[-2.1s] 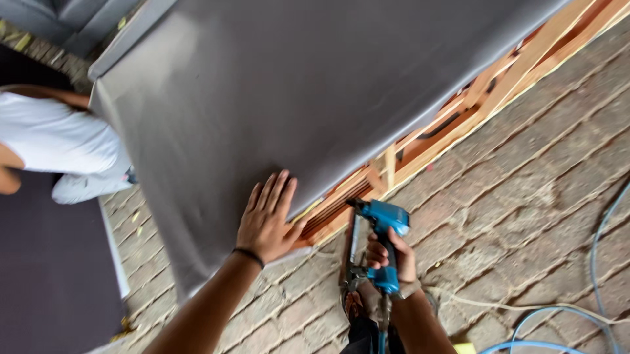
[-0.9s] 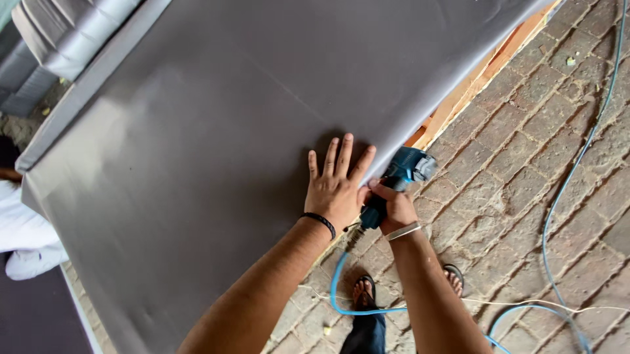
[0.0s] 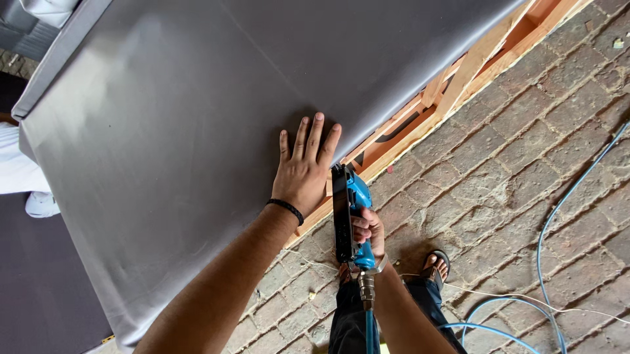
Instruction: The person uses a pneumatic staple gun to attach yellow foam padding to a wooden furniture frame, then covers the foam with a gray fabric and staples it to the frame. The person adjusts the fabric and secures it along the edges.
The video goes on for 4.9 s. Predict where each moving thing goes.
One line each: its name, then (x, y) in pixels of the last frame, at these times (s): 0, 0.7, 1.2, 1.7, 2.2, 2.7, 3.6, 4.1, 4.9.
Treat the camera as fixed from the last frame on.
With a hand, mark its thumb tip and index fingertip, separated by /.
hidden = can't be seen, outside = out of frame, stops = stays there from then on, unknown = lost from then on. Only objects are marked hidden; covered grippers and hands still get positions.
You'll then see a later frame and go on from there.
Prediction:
blue pneumatic staple gun: (354, 211) (377, 182) (380, 192) (308, 199) (260, 204) (261, 207) (265, 206) (242, 208) (242, 208)
gray upholstery fabric sheet: (217, 123) (217, 123) (217, 123) (217, 123) (217, 123) (251, 144) (262, 148) (259, 138) (259, 138)
small yellow foam piece: hidden hidden hidden hidden hidden hidden (242, 220) (242, 220) (272, 217)
left hand: (322, 164)/(334, 126) (352, 142)/(355, 102) (331, 141)/(352, 100) (298, 214)/(282, 194) (264, 237)/(239, 235) (248, 258)/(240, 263) (344, 244)/(337, 216) (254, 283)/(261, 273) (230, 264)/(234, 250)
right hand: (367, 207)/(352, 206) (393, 177)/(375, 179) (401, 186)/(380, 187) (325, 205)/(331, 187) (301, 211)/(283, 191) (307, 214)/(288, 195) (303, 188)/(290, 181) (235, 225)/(229, 212) (271, 216)/(269, 210)

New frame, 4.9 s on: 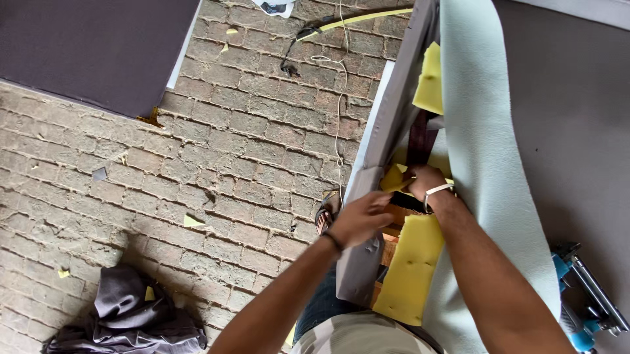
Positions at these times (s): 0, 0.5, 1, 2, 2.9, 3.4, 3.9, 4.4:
blue pneumatic staple gun: (581, 295) (581, 295) (581, 295) (581, 295) (546, 268) (460, 278) (348, 295) (347, 298)
small yellow foam piece: (395, 178) hidden hidden (336, 251) (350, 251) (349, 249) (341, 254) (346, 258)
left hand: (385, 219)/(384, 200) (390, 160)/(391, 169) (402, 181)/(391, 171) (326, 263)/(319, 254) (330, 265)/(327, 258) (329, 267)/(323, 255) (319, 273)/(315, 268) (331, 273)/(325, 267)
right hand: (407, 185)/(407, 176) (397, 174)/(392, 168) (392, 168)/(386, 162) (345, 242)/(342, 230) (537, 284)/(562, 251) (464, 270)/(480, 264) (378, 278)/(384, 267) (374, 284)/(385, 277)

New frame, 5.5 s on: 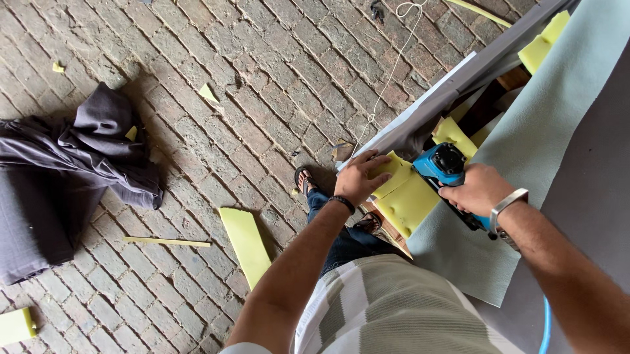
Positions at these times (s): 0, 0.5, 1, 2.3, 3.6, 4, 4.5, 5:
blue pneumatic staple gun: (450, 177) (438, 191) (348, 148) outside outside stops
gray upholstery fabric sheet: (571, 167) (571, 167) (571, 167) (571, 167) outside outside outside outside
small yellow foam piece: (392, 171) (374, 169) (346, 169) (511, 131) stops
left hand: (389, 177)/(389, 159) (356, 184)/(345, 175) (345, 174)/(341, 172) (463, 247)/(505, 246) (437, 120)/(444, 122) (411, 136)/(415, 130) (406, 140)/(407, 131) (454, 177)/(444, 179)
right hand: (441, 192)/(451, 195) (426, 204)/(435, 207) (345, 169)/(366, 118) (575, 232)/(614, 216) (512, 227)/(559, 230) (515, 228)/(518, 224) (470, 213)/(471, 203) (503, 193)/(509, 160)

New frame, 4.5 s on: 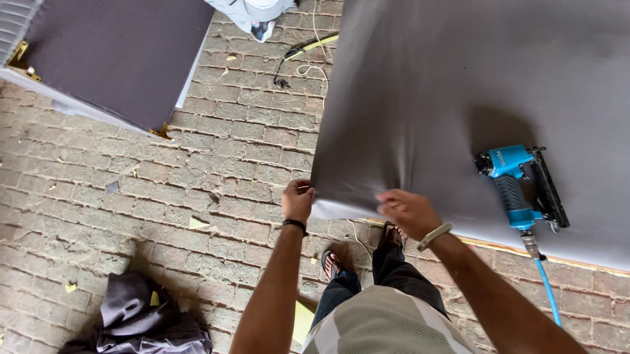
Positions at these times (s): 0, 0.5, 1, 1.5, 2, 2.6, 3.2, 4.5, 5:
blue pneumatic staple gun: (522, 185) (522, 185) (522, 185) (522, 185) (522, 185) (522, 185) (522, 185) (550, 217) (388, 217)
gray upholstery fabric sheet: (477, 113) (457, 121) (409, 120) (405, 130) (413, 141) (425, 153) (432, 156) (500, 147) (482, 161)
left hand: (313, 187)/(311, 180) (352, 190)/(353, 194) (344, 214)/(328, 214) (332, 228)/(331, 234) (338, 233)/(330, 252) (359, 233)/(350, 252) (359, 231)/(348, 251) (345, 224)/(340, 242) (355, 226)/(352, 243)
right hand: (379, 206)/(379, 197) (377, 181)/(355, 162) (334, 180)/(329, 182) (339, 200)/(338, 197) (320, 214)/(325, 209) (342, 215)/(343, 209) (330, 210)/(332, 202) (517, 229)/(563, 201) (402, 224)/(413, 210)

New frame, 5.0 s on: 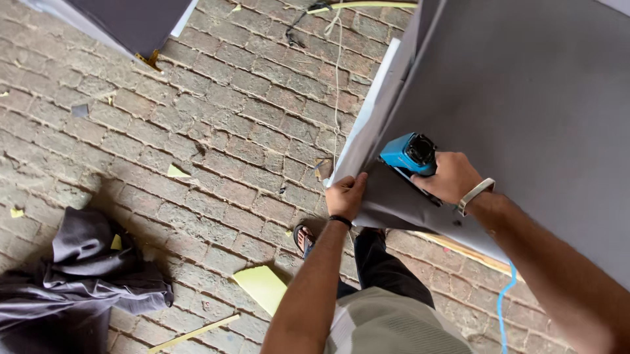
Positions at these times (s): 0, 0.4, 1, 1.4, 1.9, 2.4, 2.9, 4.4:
blue pneumatic staple gun: (415, 164) (391, 158) (394, 155) (394, 157) (380, 161) (378, 165) (373, 167) (400, 205)
gray upholstery fabric sheet: (512, 138) (462, 124) (449, 120) (448, 112) (428, 113) (428, 114) (432, 122) (510, 124)
left hand: (365, 173)/(356, 189) (365, 171)/(359, 186) (367, 169)/(359, 185) (365, 169)/(356, 182) (363, 168)/(355, 182) (365, 182)/(353, 197) (370, 181)/(354, 190) (358, 167)/(350, 161)
right hand: (415, 179)/(428, 170) (407, 171)/(417, 165) (413, 171)/(420, 167) (412, 172)/(416, 161) (408, 174)/(417, 170) (409, 175)/(419, 167) (403, 177)/(411, 172) (390, 213)/(392, 191)

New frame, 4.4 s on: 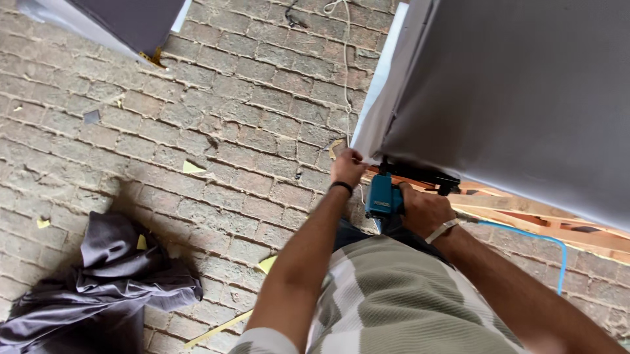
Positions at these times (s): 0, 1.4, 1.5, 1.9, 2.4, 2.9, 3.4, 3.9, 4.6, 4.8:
blue pneumatic staple gun: (402, 192) (422, 212) (410, 217) (379, 198) (384, 195) (403, 197) (370, 209) (372, 206) (364, 198) (402, 224)
gray upholstery fabric sheet: (512, 98) (553, 133) stops
left hand: (368, 165)/(360, 159) (405, 145)/(429, 123) (405, 145)/(433, 126) (403, 141)/(440, 135) (399, 138)/(440, 138) (396, 129)/(440, 136) (381, 152)/(425, 143) (385, 157)/(427, 146) (394, 143)/(425, 141) (390, 143)/(420, 136)
right hand: (402, 208)/(403, 185) (417, 205)/(410, 210) (412, 210)/(403, 216) (393, 204)/(383, 215) (403, 198)/(390, 206) (415, 197)/(401, 183) (385, 211)/(375, 200) (385, 204)/(377, 219) (378, 199)/(365, 188) (418, 220)/(396, 206)

